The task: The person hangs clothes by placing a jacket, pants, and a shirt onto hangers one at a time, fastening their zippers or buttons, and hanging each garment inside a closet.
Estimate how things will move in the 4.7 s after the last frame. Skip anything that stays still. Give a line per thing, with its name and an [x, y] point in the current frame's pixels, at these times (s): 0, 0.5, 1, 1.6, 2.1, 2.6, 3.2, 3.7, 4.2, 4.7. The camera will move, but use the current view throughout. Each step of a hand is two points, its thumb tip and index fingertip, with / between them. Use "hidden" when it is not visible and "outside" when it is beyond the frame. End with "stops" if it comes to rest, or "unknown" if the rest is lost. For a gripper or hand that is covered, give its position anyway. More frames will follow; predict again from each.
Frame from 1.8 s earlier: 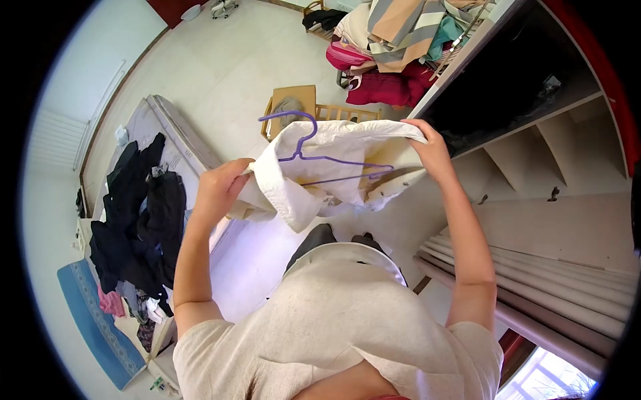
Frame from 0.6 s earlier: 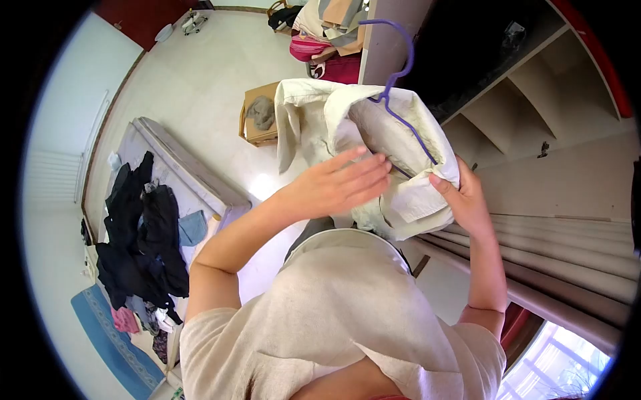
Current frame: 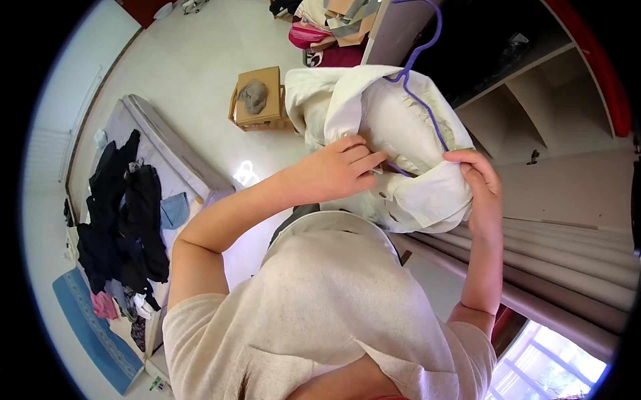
off-white jacket: [386, 135] [365, 116] [363, 110] [355, 98] [366, 99] [297, 155] [279, 164] stops
purple hanger: [409, 88] [438, 69] [418, 60] [404, 49] [410, 48] [279, 141] [259, 156] [261, 157] [262, 156] [269, 159]
left hand: [359, 183]/[367, 176] [343, 175]/[347, 168] [327, 128]/[334, 129] [350, 148]/[355, 140] [328, 153]/[333, 144] [323, 206]/[327, 193] [301, 216]/[305, 194] [301, 218]/[301, 201] [301, 206]/[302, 197] [306, 214]/[307, 200]
right hand: [463, 169]/[447, 156] [449, 174]/[455, 156] [435, 167]/[438, 151] [431, 142]/[422, 134] [430, 148]/[426, 133] [333, 224]/[337, 193] [319, 226]/[321, 201] [324, 219]/[323, 209] [327, 222]/[321, 207] [329, 220]/[327, 207]

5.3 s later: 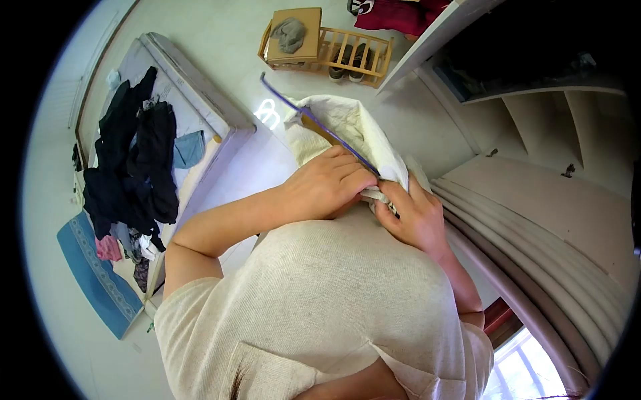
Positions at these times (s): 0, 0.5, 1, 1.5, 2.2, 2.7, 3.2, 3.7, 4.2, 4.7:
off-white jacket: [353, 135] [338, 145] [368, 120] [412, 124] [498, 147] [543, 99] [562, 60] [538, 32] [529, 16] [525, 20]
purple hanger: [320, 125] [302, 135] [382, 92] [428, 109] [512, 130] [560, 100] [579, 52] hidden hidden hidden
left hand: [359, 195]/[370, 183] [345, 205]/[352, 198] [325, 154]/[333, 147] [368, 154]/[373, 152] [457, 154]/[463, 152] [504, 87]/[512, 91] [522, 79]/[544, 73] [507, 70]/[518, 52] [516, 71]/[525, 55] [512, 65]/[520, 48]
right hand: [379, 203]/[383, 188] [375, 211]/[377, 202] [422, 173]/[443, 134] [444, 187]/[459, 164] [507, 199]/[510, 182] [555, 155]/[555, 143] [574, 79]/[569, 73] [558, 15]/[556, 14] unknown

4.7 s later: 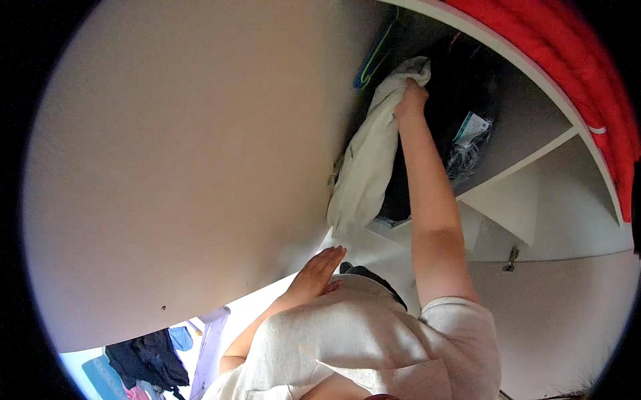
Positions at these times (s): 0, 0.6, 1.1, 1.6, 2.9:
off-white jacket: [371, 150] [374, 137] [368, 139] [369, 132] [378, 118]
left hand: [339, 283]/[342, 251] [338, 285]/[340, 254] [330, 288]/[327, 257] [344, 290]/[351, 260] [340, 286]/[337, 256]
right hand: [405, 76]/[410, 80] [404, 55]/[411, 53] [390, 58]/[399, 54] [378, 94]/[386, 78] [400, 66]/[408, 61]

